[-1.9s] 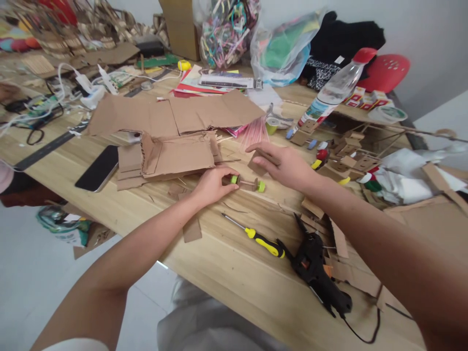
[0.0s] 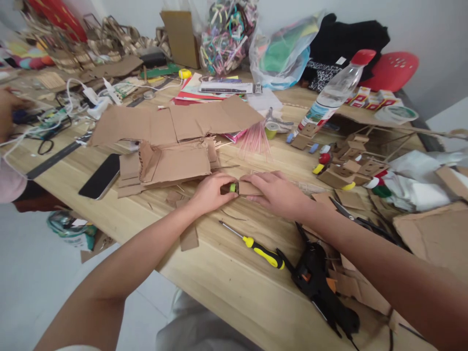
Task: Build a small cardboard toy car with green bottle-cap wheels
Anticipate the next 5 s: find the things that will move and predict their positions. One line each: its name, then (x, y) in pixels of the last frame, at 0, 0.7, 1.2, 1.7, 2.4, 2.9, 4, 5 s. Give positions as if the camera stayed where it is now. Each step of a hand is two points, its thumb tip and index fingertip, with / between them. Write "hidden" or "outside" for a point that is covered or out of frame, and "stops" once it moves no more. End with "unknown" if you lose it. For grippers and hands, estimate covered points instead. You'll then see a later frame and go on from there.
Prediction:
small cardboard rectangle: (249, 188) (251, 194) (255, 183) (269, 211) (289, 308) (300, 250) (281, 222) (250, 229)
left hand: (233, 194)/(239, 186) (236, 193)/(242, 186) (244, 198)/(247, 170) (263, 221)/(278, 195) (280, 311)/(284, 273) (299, 263)/(289, 235) (279, 223)/(280, 218) (244, 217)/(245, 209)
right hand: (243, 195)/(236, 182) (247, 200)/(236, 182) (258, 193)/(252, 173) (272, 219)/(263, 196) (306, 332)/(280, 294) (310, 251)/(293, 230) (294, 221)/(267, 217) (262, 221)/(265, 228)

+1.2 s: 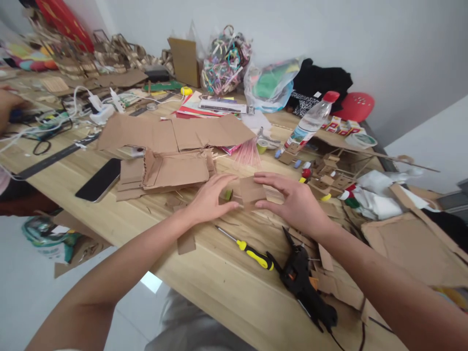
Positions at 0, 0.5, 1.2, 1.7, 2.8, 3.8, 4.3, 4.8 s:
small cardboard rectangle: (249, 191) (262, 213) (278, 285) (286, 242) (271, 222) (246, 228) (255, 237) (258, 238)
left hand: (238, 204)/(242, 179) (256, 222)/(269, 200) (271, 288)/(274, 260) (286, 251)/(278, 231) (270, 222)/(270, 220) (242, 216)/(241, 212) (254, 228)/(255, 234) (265, 229)/(261, 246)
right hand: (251, 200)/(247, 182) (264, 220)/(257, 200) (290, 300)/(271, 273) (294, 242)/(281, 227) (282, 221)/(260, 217) (256, 221)/(258, 228) (262, 221)/(262, 232) (267, 224)/(266, 234)

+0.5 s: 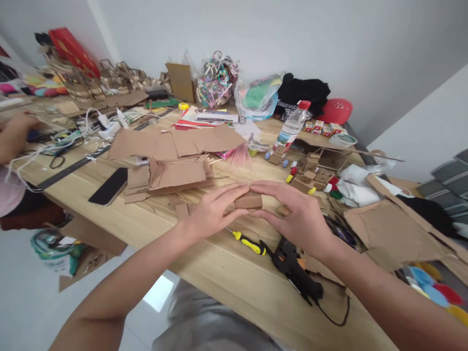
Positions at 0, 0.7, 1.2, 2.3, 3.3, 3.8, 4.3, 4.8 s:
small cardboard rectangle: (249, 201) (257, 247) (266, 218) (256, 207) (236, 214) (244, 221) stops
left hand: (245, 210)/(254, 190) (252, 248)/(255, 231) (264, 224)/(260, 212) (254, 207)/(256, 206) (231, 202)/(233, 204) (240, 210)/(246, 220) (249, 210)/(251, 230) (241, 212)/(226, 238)
right hand: (251, 207)/(244, 190) (265, 253)/(251, 237) (271, 217)/(261, 208) (264, 205)/(246, 202) (244, 208)/(247, 214) (250, 208)/(250, 218) (254, 210)/(254, 219) (251, 210)/(253, 221)

